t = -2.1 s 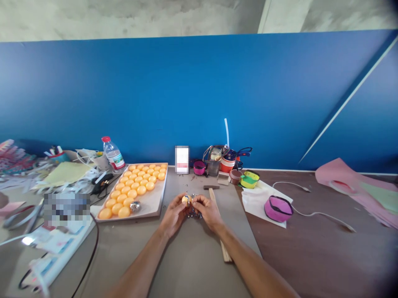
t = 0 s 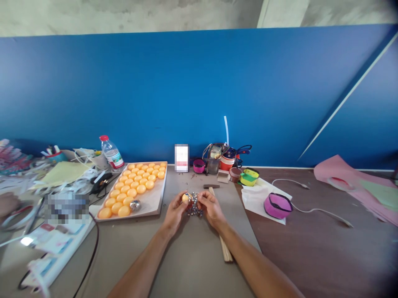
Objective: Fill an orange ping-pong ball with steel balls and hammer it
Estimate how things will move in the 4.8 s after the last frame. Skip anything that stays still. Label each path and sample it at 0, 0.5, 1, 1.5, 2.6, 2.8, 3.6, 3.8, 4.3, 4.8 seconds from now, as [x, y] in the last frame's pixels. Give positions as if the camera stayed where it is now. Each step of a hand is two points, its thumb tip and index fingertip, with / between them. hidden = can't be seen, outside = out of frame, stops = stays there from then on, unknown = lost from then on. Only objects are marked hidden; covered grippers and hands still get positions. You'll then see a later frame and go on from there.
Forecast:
right hand: [199, 196]/[200, 199] [197, 199]/[198, 201] [194, 207]/[192, 202] [196, 208]/[194, 208] [195, 204]/[192, 208] [196, 202]/[192, 202] [198, 198]/[193, 196] [196, 200]/[192, 199] [193, 203]/[194, 203] [192, 203]/[193, 204]

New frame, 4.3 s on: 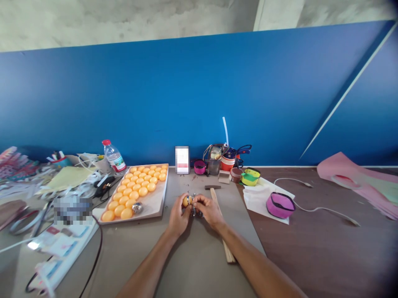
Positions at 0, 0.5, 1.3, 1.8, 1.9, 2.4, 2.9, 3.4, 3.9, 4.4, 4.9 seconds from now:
orange ping-pong ball with metal studs: [186, 201] [187, 201] [188, 204] [181, 200] [180, 200] [180, 199] [178, 197] [179, 198] [180, 199] stops
wooden-handled hammer: [221, 222] [221, 222] [221, 222] [221, 222] [220, 222] [225, 220] [217, 223] [219, 223] [214, 231] [219, 236] [216, 232]
left hand: [190, 205]/[189, 195] [190, 206]/[189, 196] [192, 207]/[190, 198] [184, 202]/[183, 194] [184, 203]/[183, 195] [185, 200]/[181, 192] [184, 199]/[180, 192] [183, 199]/[179, 192] [185, 202]/[182, 193] stops
right hand: [194, 204]/[195, 204] [193, 204]/[194, 205] [193, 203]/[196, 205] [216, 193]/[216, 190] [214, 195]/[215, 192] [214, 195]/[212, 190] [200, 204]/[197, 196] [201, 205]/[197, 196] [197, 216]/[194, 209] [206, 220]/[199, 219] [200, 202]/[198, 207]

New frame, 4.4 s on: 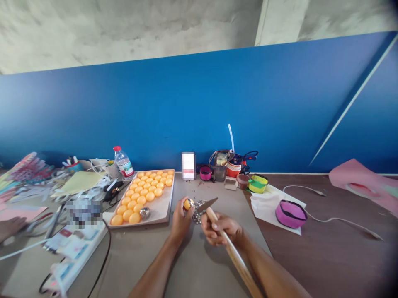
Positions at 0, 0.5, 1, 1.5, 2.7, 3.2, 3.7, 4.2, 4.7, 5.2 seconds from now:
wooden-handled hammer: [228, 244] [224, 239] [225, 221] [216, 211] [229, 225] [231, 224] [230, 225] [231, 224] [230, 224] [228, 222]
right hand: [215, 226]/[207, 225] [207, 208]/[206, 213] [227, 190]/[223, 183] [220, 194]/[212, 193] [214, 216]/[208, 210] stops

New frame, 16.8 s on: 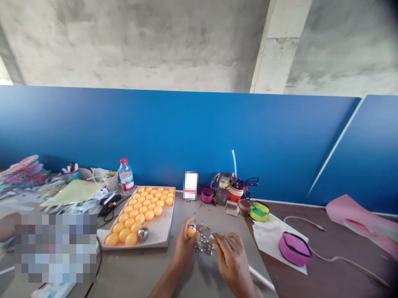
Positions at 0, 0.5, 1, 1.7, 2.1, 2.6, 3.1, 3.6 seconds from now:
wooden-handled hammer: [236, 256] [235, 258] [233, 256] [236, 258] [234, 255] [235, 258] [241, 250] [261, 254]
right hand: [217, 244]/[210, 237] [215, 243]/[208, 237] [215, 244]/[208, 238] [216, 244]/[209, 236] [216, 244]/[208, 238] [216, 245]/[208, 238] [224, 237]/[220, 230] [240, 233]/[237, 228]

